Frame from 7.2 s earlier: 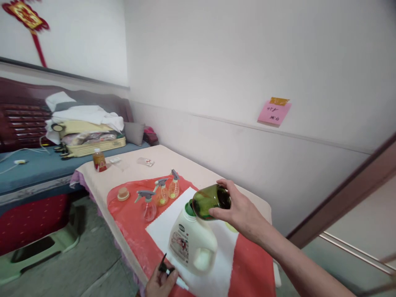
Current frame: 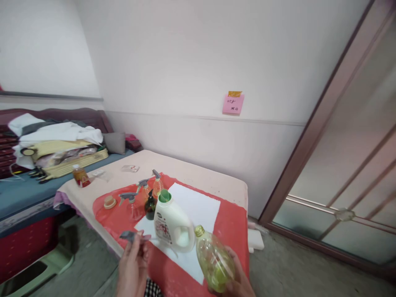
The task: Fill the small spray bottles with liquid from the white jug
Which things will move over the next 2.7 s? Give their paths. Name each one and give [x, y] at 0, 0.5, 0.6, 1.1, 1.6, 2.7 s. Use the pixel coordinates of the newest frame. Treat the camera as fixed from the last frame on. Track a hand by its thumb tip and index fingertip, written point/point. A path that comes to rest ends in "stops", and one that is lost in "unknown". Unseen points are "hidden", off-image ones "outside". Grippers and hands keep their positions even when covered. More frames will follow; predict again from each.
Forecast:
translucent yellow bottle: [215, 261] [194, 206] [190, 201] [178, 192] [168, 182] [208, 252]
gray spray trigger head with tube: [131, 237] [145, 248] [147, 248] [145, 247] [145, 248] [140, 251]
left hand: [142, 233]/[143, 232] [157, 251]/[155, 248] [158, 251]/[157, 248] [156, 251]/[157, 248] [156, 252]/[158, 249] [152, 250]/[152, 248]
right hand: [228, 276]/[222, 244] [203, 207]/[203, 196] [197, 201]/[198, 190] [179, 195]/[183, 179] [164, 183]/[168, 170] [218, 245]/[209, 247]

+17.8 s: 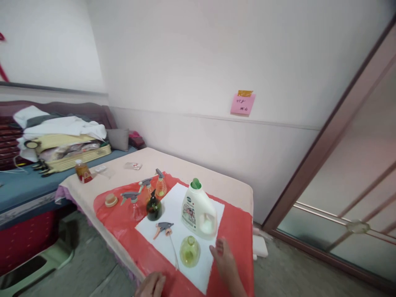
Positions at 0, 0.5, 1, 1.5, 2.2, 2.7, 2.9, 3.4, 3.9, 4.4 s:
white jug with green spout: [199, 210] [205, 217] [244, 269] [241, 265] [241, 262] [241, 260] [240, 259] [239, 257] [237, 256] [235, 255]
right hand: [212, 244]/[215, 243] [214, 218]/[216, 220] [252, 259]/[257, 254] [257, 274]/[268, 268] [251, 269]/[259, 256] [249, 265]/[259, 253] [249, 263]/[258, 251] [249, 262]/[258, 249] [245, 258]/[254, 246] [245, 258]/[254, 246]

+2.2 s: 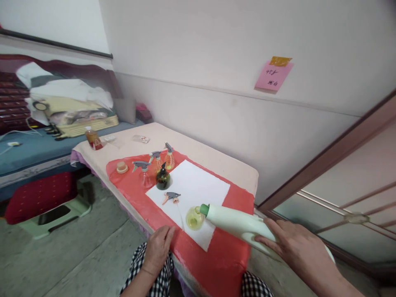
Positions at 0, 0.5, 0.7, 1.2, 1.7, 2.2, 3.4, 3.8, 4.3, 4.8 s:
right hand: [259, 237]/[267, 228] [258, 234]/[268, 226] [258, 232]/[267, 224] [258, 232]/[267, 222] [255, 228]/[264, 219] [255, 228]/[264, 220] [258, 228]/[267, 221] stops

